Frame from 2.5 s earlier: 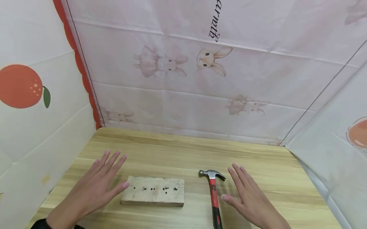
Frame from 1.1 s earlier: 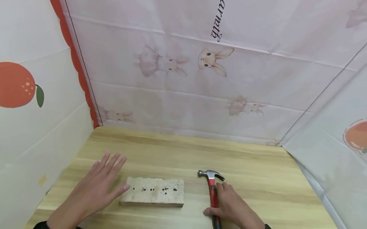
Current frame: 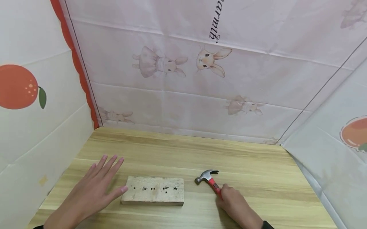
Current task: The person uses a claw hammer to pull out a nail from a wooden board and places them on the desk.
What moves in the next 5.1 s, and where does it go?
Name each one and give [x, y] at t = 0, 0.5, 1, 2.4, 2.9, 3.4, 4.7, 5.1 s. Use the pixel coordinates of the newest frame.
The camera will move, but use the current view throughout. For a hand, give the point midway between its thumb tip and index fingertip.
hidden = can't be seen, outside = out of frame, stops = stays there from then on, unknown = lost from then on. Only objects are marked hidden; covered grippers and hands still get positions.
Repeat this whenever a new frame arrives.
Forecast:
claw hammer with red and black handle: [225, 200] [238, 199] [242, 200] [232, 207] [224, 209] [222, 212] [223, 199] [228, 199]
left hand: [122, 172] [123, 173] [125, 176] [159, 190] [171, 199] [179, 207] stops
right hand: [220, 197] [227, 194] [230, 196] [221, 203] [212, 206] [210, 208] [207, 191] [244, 188]

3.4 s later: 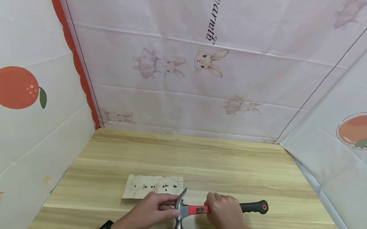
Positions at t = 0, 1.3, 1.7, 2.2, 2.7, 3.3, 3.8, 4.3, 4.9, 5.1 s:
claw hammer with red and black handle: [221, 209] [221, 196] [225, 195] [237, 195] [219, 177] [199, 167] [192, 169] [188, 168] [198, 163] [200, 162]
left hand: [178, 204] [176, 201] [177, 203] [177, 203] [144, 188] stops
right hand: [209, 206] [205, 188] [241, 184] [244, 187] [215, 172] [191, 163] [183, 163] [179, 162] [189, 159] [193, 158]

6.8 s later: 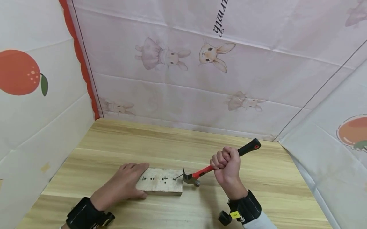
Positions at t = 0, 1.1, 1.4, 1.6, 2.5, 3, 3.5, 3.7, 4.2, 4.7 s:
claw hammer with red and black handle: [221, 162] [218, 174] [215, 176] [216, 180] [225, 192] [223, 194] [223, 195] [223, 195] [225, 194] [217, 180]
thin metal nail: [179, 176] [172, 193] [171, 196] [172, 198] [146, 203] hidden hidden hidden [146, 219] [144, 221]
left hand: [145, 179] [170, 197] [169, 200] [170, 202] [143, 210] [136, 219] [139, 221] [138, 220] [139, 219] [145, 188]
right hand: [224, 154] [218, 166] [215, 169] [216, 173] [223, 187] [221, 189] [219, 189] [219, 189] [219, 188] [210, 176]

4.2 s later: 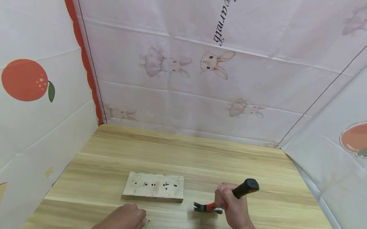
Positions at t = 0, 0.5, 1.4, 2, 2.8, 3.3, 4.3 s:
claw hammer with red and black handle: [225, 199] [217, 185] [184, 168] [172, 168] [178, 163] [187, 159] [199, 158]
left hand: [140, 224] [146, 193] [145, 185] stops
right hand: [220, 194] [210, 180] [174, 161] [164, 163] [169, 158] [181, 154] [200, 150]

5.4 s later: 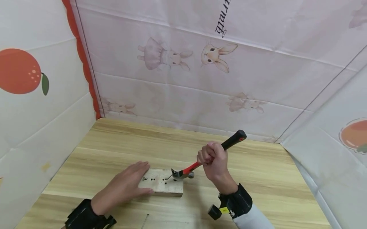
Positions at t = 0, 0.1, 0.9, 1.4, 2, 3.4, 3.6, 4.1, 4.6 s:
claw hammer with red and black handle: [209, 157] [210, 158] [209, 167] [212, 169] [214, 171] [227, 173] stops
thin metal nail: [169, 177] [169, 178] [166, 185] [168, 187] [169, 191] [150, 198] [142, 201] [135, 206] [134, 206]
left hand: [149, 179] [151, 178] [164, 188] [166, 192] [166, 195] [144, 203] [136, 204] [128, 210] [128, 212]
right hand: [209, 150] [209, 151] [208, 160] [210, 162] [212, 166] [226, 167] [227, 168] stops

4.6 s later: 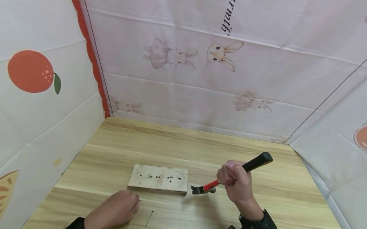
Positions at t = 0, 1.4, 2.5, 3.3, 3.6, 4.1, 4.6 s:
claw hammer with red and black handle: [231, 176] [206, 159] [157, 158] [148, 161] [148, 160] [160, 151] [172, 144]
left hand: [133, 208] [147, 176] [150, 175] [148, 180] [149, 177] stops
right hand: [229, 171] [202, 155] [146, 160] [135, 167] [138, 163] [149, 149] [168, 138]

